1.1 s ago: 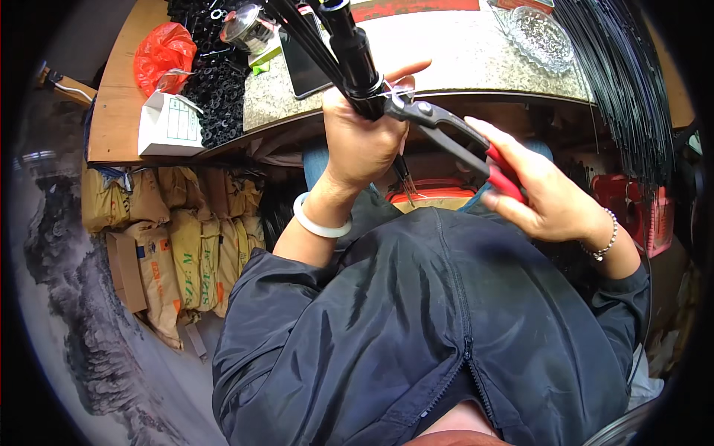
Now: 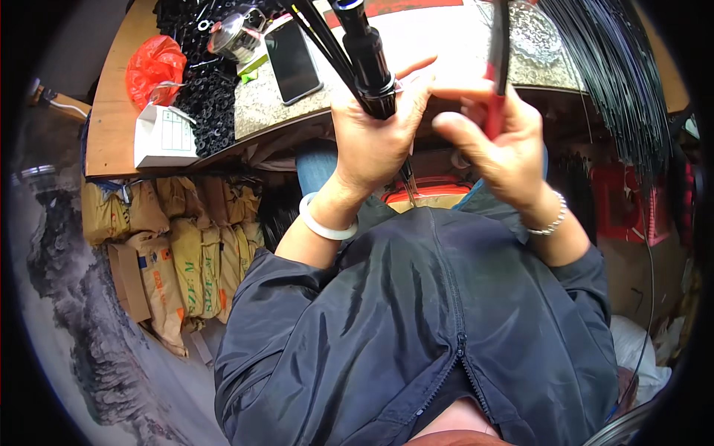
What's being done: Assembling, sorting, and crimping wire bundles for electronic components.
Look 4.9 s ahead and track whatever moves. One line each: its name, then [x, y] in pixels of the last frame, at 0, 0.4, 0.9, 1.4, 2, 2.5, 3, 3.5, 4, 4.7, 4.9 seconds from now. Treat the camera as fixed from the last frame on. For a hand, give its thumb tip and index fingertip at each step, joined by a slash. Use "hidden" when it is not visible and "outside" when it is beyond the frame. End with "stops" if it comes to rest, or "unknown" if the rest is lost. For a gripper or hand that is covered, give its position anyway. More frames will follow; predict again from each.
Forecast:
black rib bundle with plastic runner: [371, 69] [397, 80] [342, 70] [355, 74] [361, 76] [344, 68] [384, 78] [343, 61] [364, 76] stops
red-handled end-cutting pliers: [498, 56] [465, 48] [462, 140] [453, 144] [451, 145] [448, 136] [465, 38] [473, 96] [467, 163] [459, 148] [454, 148]
left hand: [426, 83]/[424, 67] [422, 102]/[437, 74] [392, 69]/[400, 75] [398, 75]/[405, 65] [399, 84]/[406, 78] [394, 66]/[405, 68] [424, 92]/[428, 69] [386, 64]/[397, 54] [410, 76]/[417, 60] [413, 85]/[419, 65] [411, 82]/[417, 64]
right hand: [455, 123]/[452, 98] [413, 121]/[416, 103] [498, 185]/[490, 198] [492, 189]/[490, 203] [490, 190]/[483, 200] [466, 195]/[463, 190] [425, 118]/[429, 85] [519, 135]/[515, 101] [506, 253]/[500, 216] [507, 209]/[480, 173] [475, 208]/[466, 134]

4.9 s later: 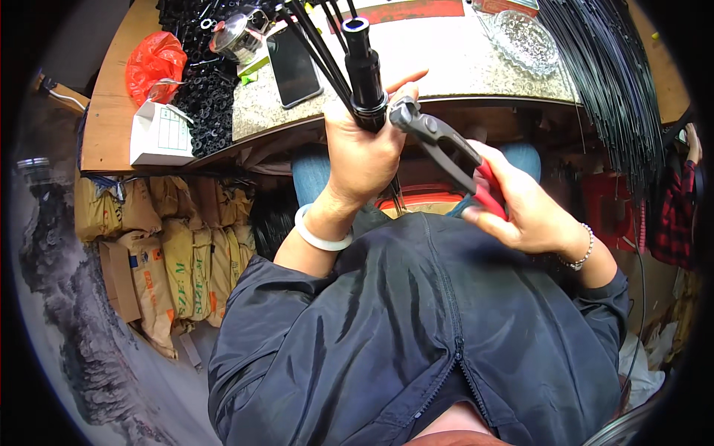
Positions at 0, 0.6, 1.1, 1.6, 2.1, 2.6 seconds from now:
black rib bundle with plastic runner: [365, 83] [349, 88] [299, 103] [319, 104] [397, 90] [388, 102]
red-handled end-cutting pliers: [451, 156] [457, 129] [502, 25] [510, 18] [437, 215] [488, 201]
left hand: [412, 91]/[419, 73] [398, 84]/[401, 67] [364, 93]/[374, 71] [385, 92]/[394, 70] [440, 99]/[448, 92] [435, 113]/[438, 95]
right hand: [470, 216]/[463, 143] [468, 167]/[477, 175] [538, 51]/[538, 48] [541, 44]/[538, 38] [433, 131]/[444, 108] [450, 105]/[459, 94]

